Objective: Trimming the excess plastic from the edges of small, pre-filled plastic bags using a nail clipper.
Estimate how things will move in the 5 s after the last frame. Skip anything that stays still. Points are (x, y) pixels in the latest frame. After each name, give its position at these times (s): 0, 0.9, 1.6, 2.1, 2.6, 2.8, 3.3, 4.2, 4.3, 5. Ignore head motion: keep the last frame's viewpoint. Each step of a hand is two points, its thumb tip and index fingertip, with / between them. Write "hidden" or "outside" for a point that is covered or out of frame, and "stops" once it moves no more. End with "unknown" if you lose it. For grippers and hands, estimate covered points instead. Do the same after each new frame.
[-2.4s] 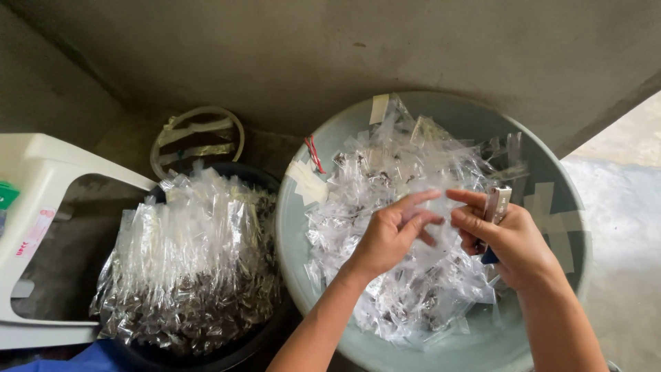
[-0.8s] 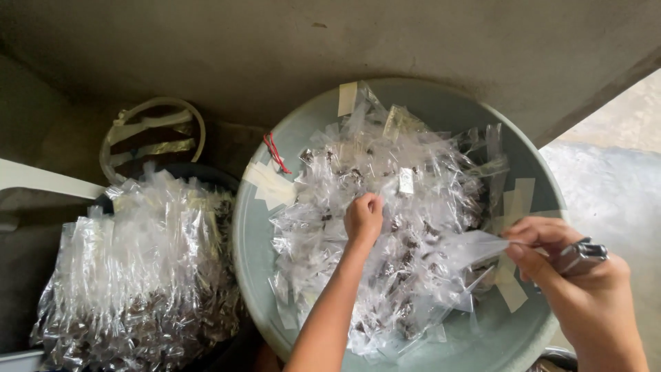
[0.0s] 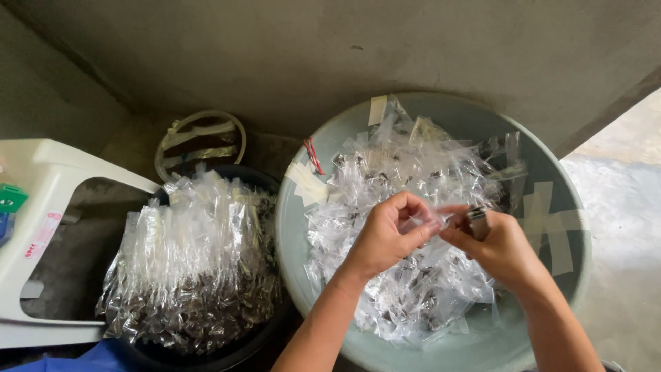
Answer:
metal stapler-like clipper with blue end: (477, 222) (491, 223) (513, 223) (517, 210) (453, 226) (480, 213) (472, 212) (501, 215) (511, 212) (524, 218)
bunch of small filled clear plastic bags: (432, 225) (407, 194) (448, 243) (439, 243) (426, 265) (431, 278) (163, 252) hidden hidden hidden
bunch of small filled clear plastic bags: hidden hidden hidden hidden hidden hidden hidden (432, 194) (432, 181) (463, 220)
left hand: (435, 227)/(428, 215) (420, 217)/(412, 223) (436, 252)/(447, 236) (437, 250)/(442, 277) (429, 262)/(430, 280) (426, 298)/(426, 309) (169, 270)/(157, 263) (431, 199)/(427, 197) (436, 191)/(436, 188) (480, 229)/(475, 208)
right hand: (446, 237)/(450, 213) (450, 236)/(450, 214) (471, 229)/(465, 213) (476, 209)/(476, 190) (444, 200)/(440, 224) (470, 188)/(470, 205) (449, 213)/(453, 213) (477, 224)/(477, 223) (481, 217)/(483, 215) (483, 221)/(485, 218)

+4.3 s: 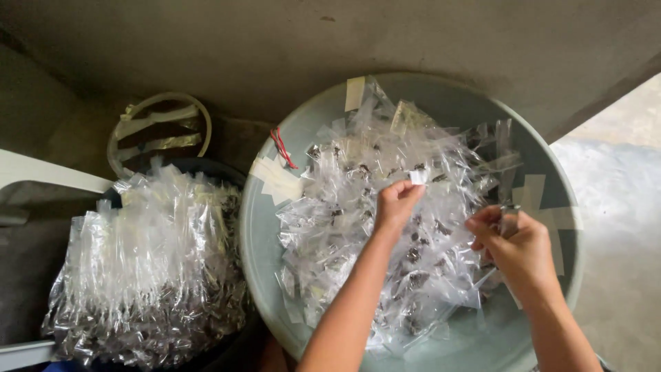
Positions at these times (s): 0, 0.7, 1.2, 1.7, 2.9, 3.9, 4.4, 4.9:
metal stapler-like clipper with blue end: (507, 224) (528, 243) outside outside (543, 228) (495, 248) (508, 228) (447, 231)
bunch of small filled clear plastic bags: (418, 180) (455, 243) (555, 244) (556, 265) (460, 232) (429, 271) (435, 257) (426, 285)
left hand: (423, 191)/(423, 187) (475, 259)/(470, 230) (400, 212)/(394, 197) (432, 171)/(431, 164) (426, 230)/(429, 220) (417, 285)/(431, 241) (432, 267)/(434, 296) (431, 299)/(431, 311)
right hand: (473, 228)/(475, 225) (478, 243)/(481, 240) (630, 245)/(642, 237) (623, 258)/(637, 256) (501, 218)/(498, 213) (447, 262)/(445, 255) (465, 216)/(466, 191) (440, 202)/(439, 227)

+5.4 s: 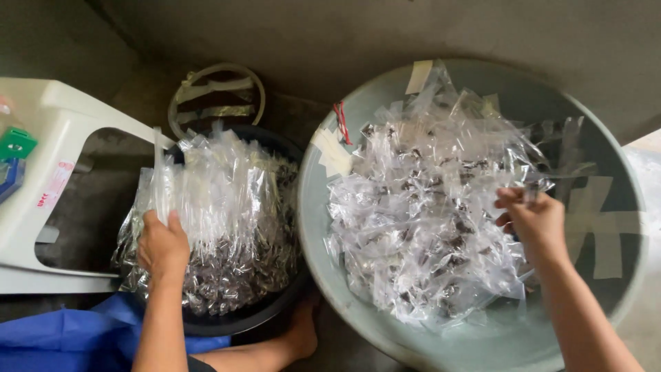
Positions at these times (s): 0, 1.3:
metal stapler-like clipper with blue end: (530, 197) (645, 211)
left hand: (181, 217)/(166, 216) (424, 180)/(417, 173)
right hand: (503, 195)/(502, 195) (595, 199)/(600, 193)

